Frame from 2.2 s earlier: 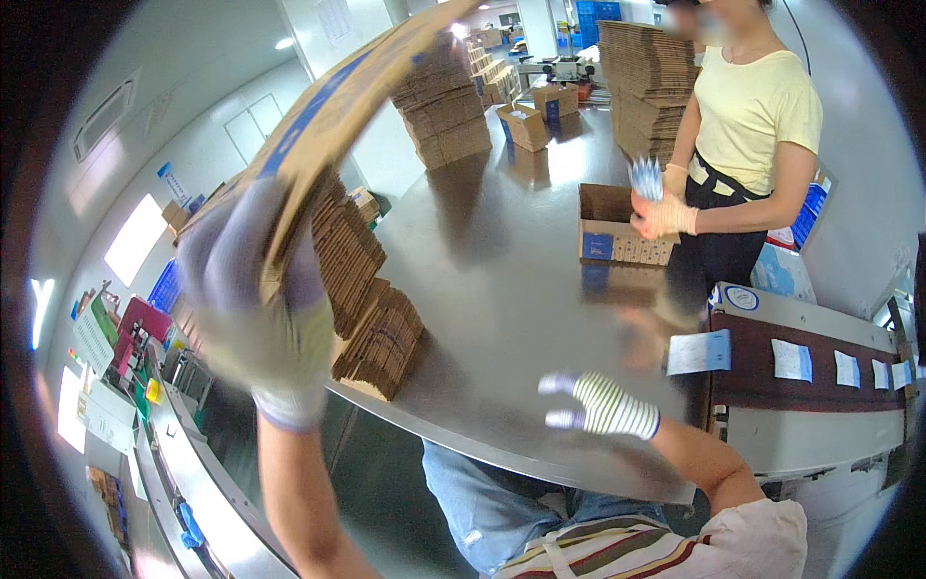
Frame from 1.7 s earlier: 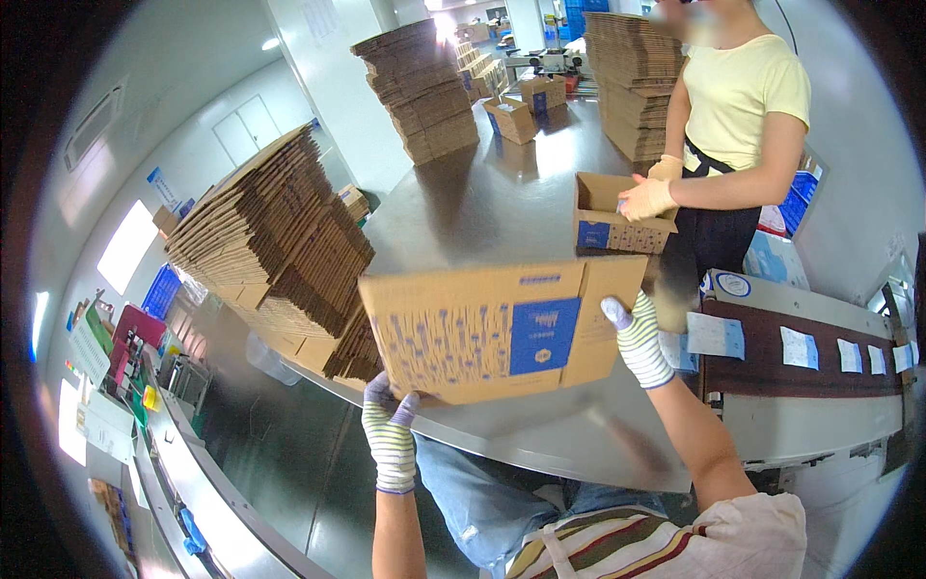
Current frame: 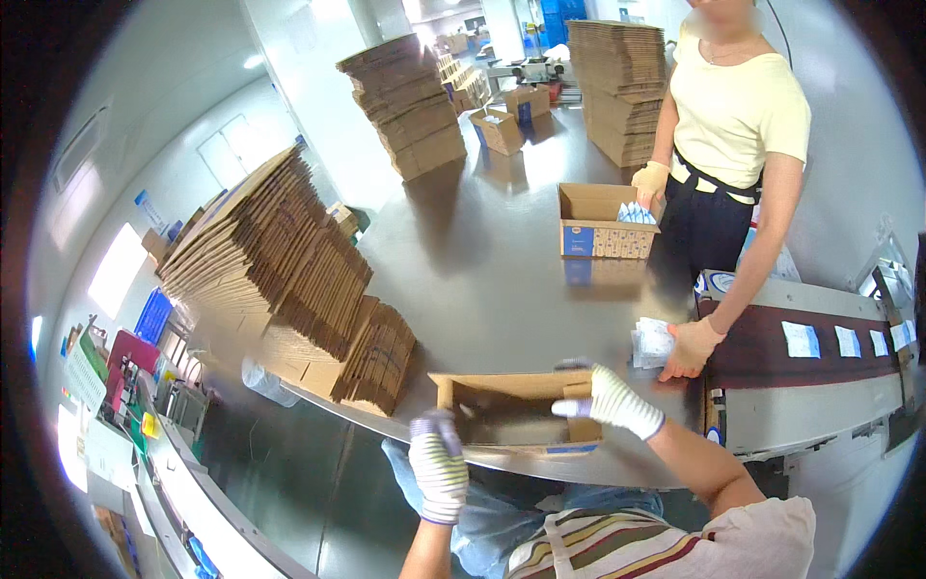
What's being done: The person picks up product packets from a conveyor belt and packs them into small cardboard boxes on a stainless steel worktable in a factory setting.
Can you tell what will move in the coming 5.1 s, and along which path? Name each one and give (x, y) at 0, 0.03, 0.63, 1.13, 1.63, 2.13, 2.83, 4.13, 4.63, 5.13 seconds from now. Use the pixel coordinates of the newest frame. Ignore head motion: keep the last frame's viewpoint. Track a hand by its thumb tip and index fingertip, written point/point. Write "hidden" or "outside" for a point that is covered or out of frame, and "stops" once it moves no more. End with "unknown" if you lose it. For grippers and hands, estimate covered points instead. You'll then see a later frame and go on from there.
small brown cardboard box with blue label: (517, 411) (520, 412) (520, 417) (516, 372) (504, 401) (509, 370) stops
left hand: (456, 422)/(450, 420) (464, 426)/(458, 425) (553, 448)/(532, 409) (510, 423)/(505, 402) (432, 457)/(410, 427) (515, 447)/(493, 440) (535, 441)/(504, 441) (528, 433)/(498, 437) stops
right hand: (562, 416)/(555, 378) (560, 408)/(555, 375) (561, 379)/(559, 369) (528, 403)/(541, 351) (529, 430)/(524, 404) (527, 350)/(530, 324) (524, 347)/(519, 327) (522, 345)/(519, 323) (625, 384)/(625, 367) (774, 340)/(767, 326)

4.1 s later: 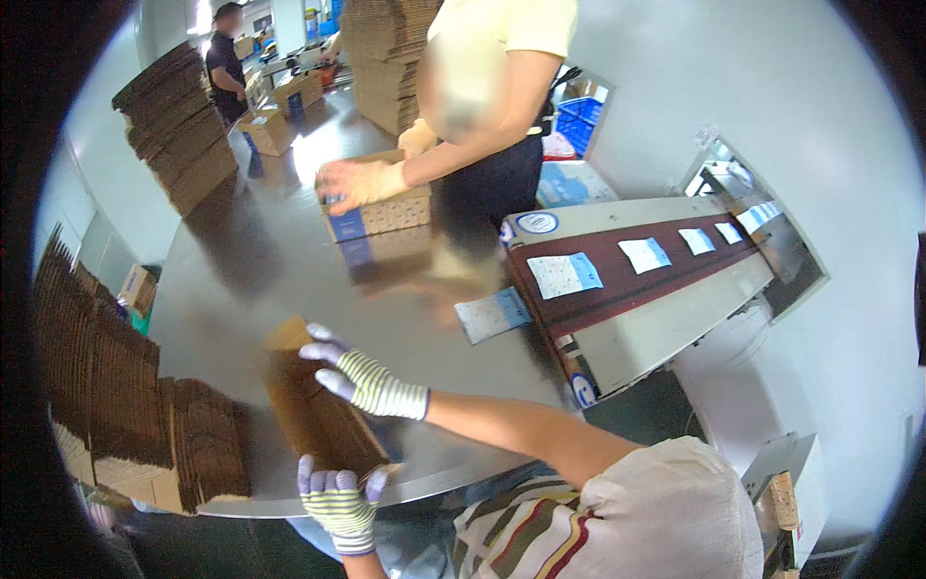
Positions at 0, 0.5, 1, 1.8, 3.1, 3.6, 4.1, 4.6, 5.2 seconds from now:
small brown cardboard box with blue label: (327, 405) (331, 399) (324, 402) (318, 408) (280, 374) (316, 397) (335, 413) (327, 417) (326, 420)
bunch of white and blue packets: (492, 314) (492, 314) (492, 314) (467, 390) (279, 407) (303, 440) (359, 460) (374, 443) (366, 449)
bunch of white and blue packets: hidden hidden hidden hidden (453, 331) (453, 331) (453, 331) (474, 320) (489, 313)
left hand: (379, 469)/(353, 487) (382, 463)/(358, 483) (380, 465)/(357, 485) (377, 471)/(352, 488) (392, 449)/(377, 448) (392, 475)/(375, 471) (359, 431)/(356, 424) (387, 445)/(363, 448) (385, 446)/(364, 447)
right hand: (322, 377)/(309, 352) (456, 371)/(448, 351) (607, 263)/(594, 251) (504, 388)/(475, 360) (341, 430)/(311, 392) (369, 438)/(334, 401) (407, 487)/(352, 415) (428, 347)/(412, 310) (506, 310)/(482, 291)

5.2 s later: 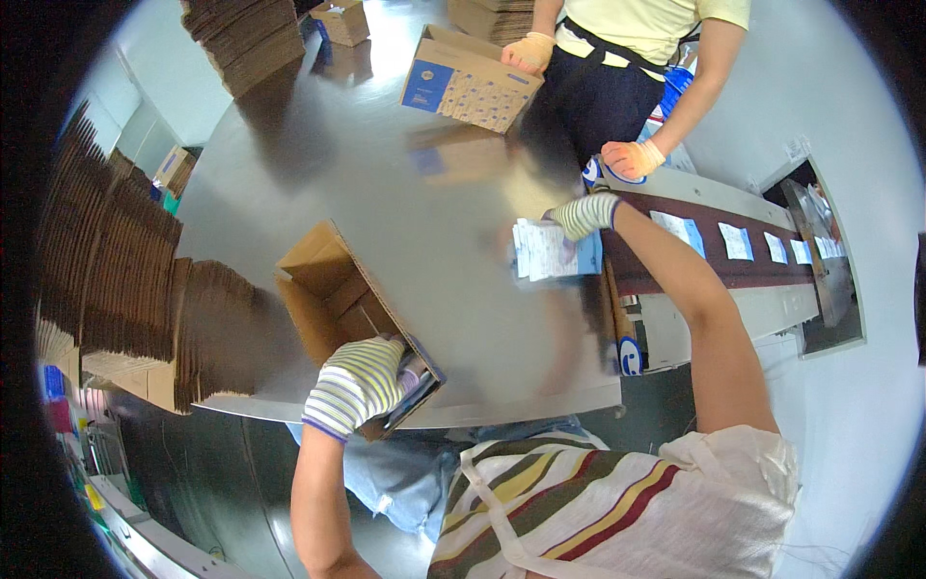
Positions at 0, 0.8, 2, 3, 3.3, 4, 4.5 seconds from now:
small brown cardboard box with blue label: (357, 324) (245, 399) (407, 326) (355, 325) (280, 357) (236, 393) (256, 160)
bunch of white and blue packets: (411, 376) (428, 373) (393, 408) (403, 406) (416, 397) (424, 394) hidden
bunch of white and blue packets: (556, 249) (308, 332) (395, 378) (389, 377) (393, 373) (395, 367) hidden
bunch of white and blue packets: hidden (540, 253) (540, 253) (528, 316) (444, 274) (334, 299) (323, 131)
left hand: (416, 366)/(391, 362) (425, 360)/(405, 347) (383, 348)/(368, 330) (387, 350)/(368, 329) (398, 339)/(375, 319) (417, 336)/(399, 323) (300, 285)/(289, 241)
right hand: (571, 251)/(550, 224) (336, 311)/(327, 278) (543, 267)/(534, 247) (551, 324)/(534, 282) (472, 302)/(451, 271) (366, 323)/(327, 228) (319, 214)/(315, 168)

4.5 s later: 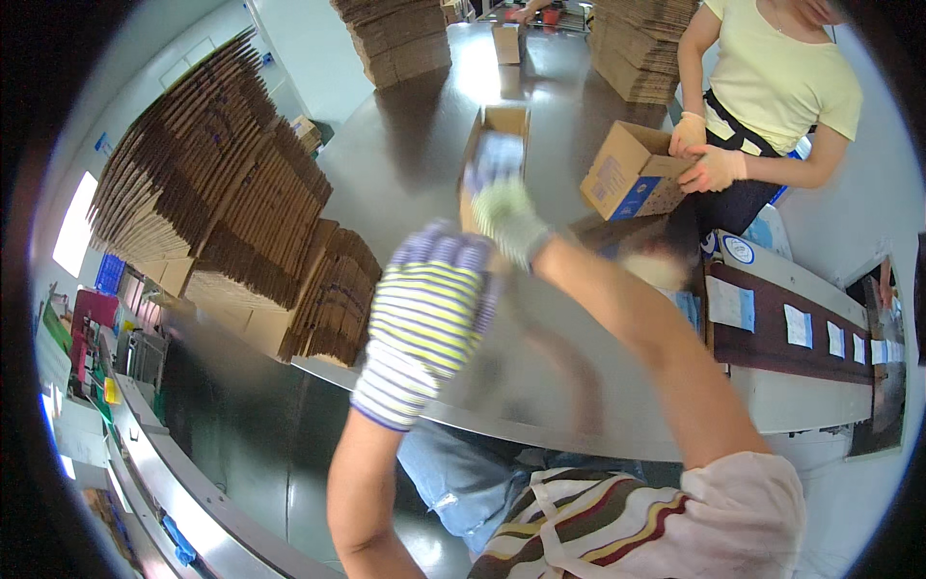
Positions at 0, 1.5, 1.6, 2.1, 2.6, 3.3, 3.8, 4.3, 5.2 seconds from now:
small brown cardboard box with blue label: (495, 166) (423, 29) (423, 29) hidden hidden hidden hidden hidden hidden
small brown cardboard box with blue label: (171, 123) (118, 156) (124, 150) (323, 216) (556, 305) (530, 313) (517, 336) (431, 320) (450, 299)
left hand: (480, 287)/(480, 245) (172, 125)/(173, 133) (190, 84)/(189, 84) (477, 262)/(445, 230) (487, 382)/(475, 364) (409, 349)/(398, 357) (493, 370)/(482, 390) (409, 320)/(411, 310) (434, 366)/(433, 339)
right hand: (469, 227)/(473, 183) (509, 327)/(507, 302) (516, 320)/(513, 296) (579, 229)/(574, 209) (630, 174)/(629, 156) (636, 207)/(630, 177) (602, 259)/(580, 265) (471, 298)/(475, 289) (468, 340)/(496, 275)

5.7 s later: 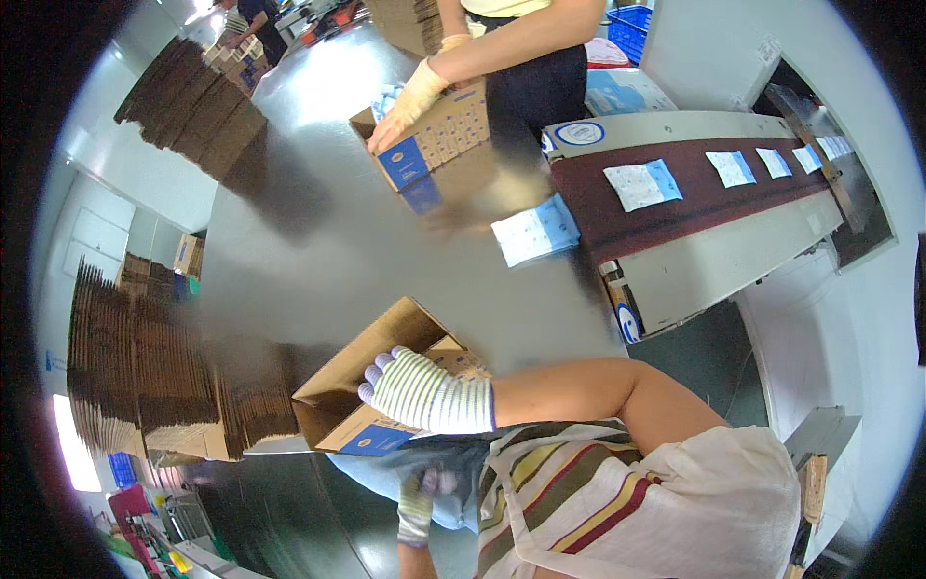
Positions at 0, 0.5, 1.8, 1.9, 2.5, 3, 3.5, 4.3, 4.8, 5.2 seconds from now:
small brown cardboard box with blue label: (391, 384) (365, 400) (400, 328) (400, 326) (413, 333) (383, 388) (341, 348) (329, 329) (324, 331) (319, 343)
bunch of white and blue packets: hidden hidden hidden hidden hidden (491, 248) (491, 248) (491, 248) (498, 245) (482, 337)
left hand: (436, 472)/(441, 466) outside outside/(692, 572) outside/(690, 574) (399, 405)/(395, 400) (362, 438)/(343, 415) (389, 419)/(370, 407) (377, 390)/(362, 357) stops
right hand: (388, 404)/(376, 384) (380, 419)/(371, 396) (383, 317)/(378, 279) (384, 316)/(377, 277) (405, 325)/(380, 283) (415, 406)/(404, 388) (386, 347)/(361, 314) (504, 219)/(501, 208) (513, 236)/(496, 217) (499, 338)/(482, 311)

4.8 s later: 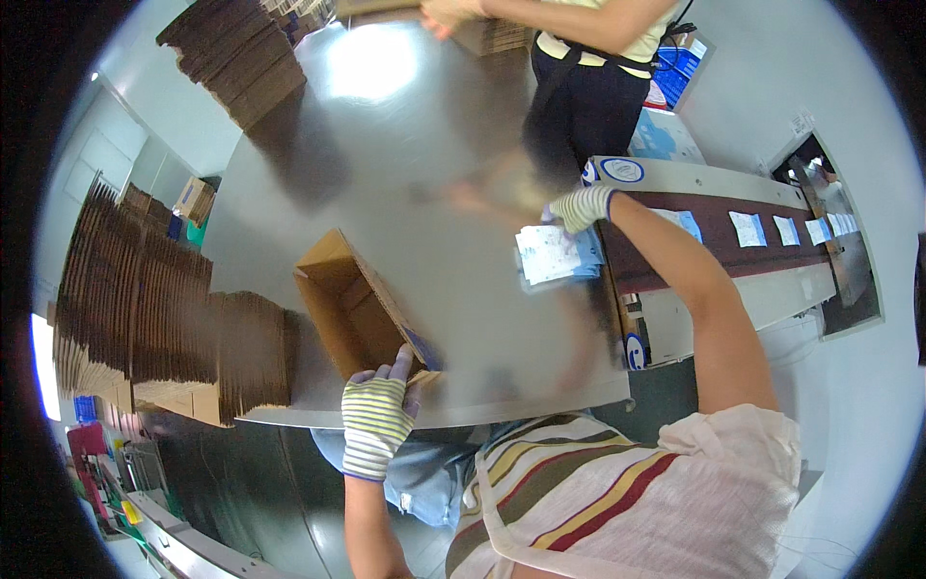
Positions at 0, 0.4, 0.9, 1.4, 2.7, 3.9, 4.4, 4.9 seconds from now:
small brown cardboard box with blue label: (363, 311) (352, 324) (344, 318) (336, 333) (365, 330) (368, 346) (379, 342) (361, 364)
bunch of white and blue packets: (557, 253) (526, 343) (426, 274) (398, 353) (422, 383) (435, 376) (411, 381) (398, 424)
bunch of white and blue packets: hidden hidden (552, 258) (552, 258) (552, 258) (348, 301) (363, 341) (377, 391)
left hand: (413, 390)/(403, 349) (414, 386)/(399, 352) (416, 375)/(416, 344) (371, 346)/(359, 322) (423, 370)/(405, 371) (431, 366)/(415, 363) (336, 297)/(335, 292) (388, 356)/(383, 350)
right hand: (570, 247)/(553, 223) (540, 347)/(526, 316) (425, 326)/(408, 273) (424, 362)/(396, 324) (561, 223)/(552, 200) (370, 334)/(346, 312) (397, 352)/(359, 302) (424, 424)/(406, 417)

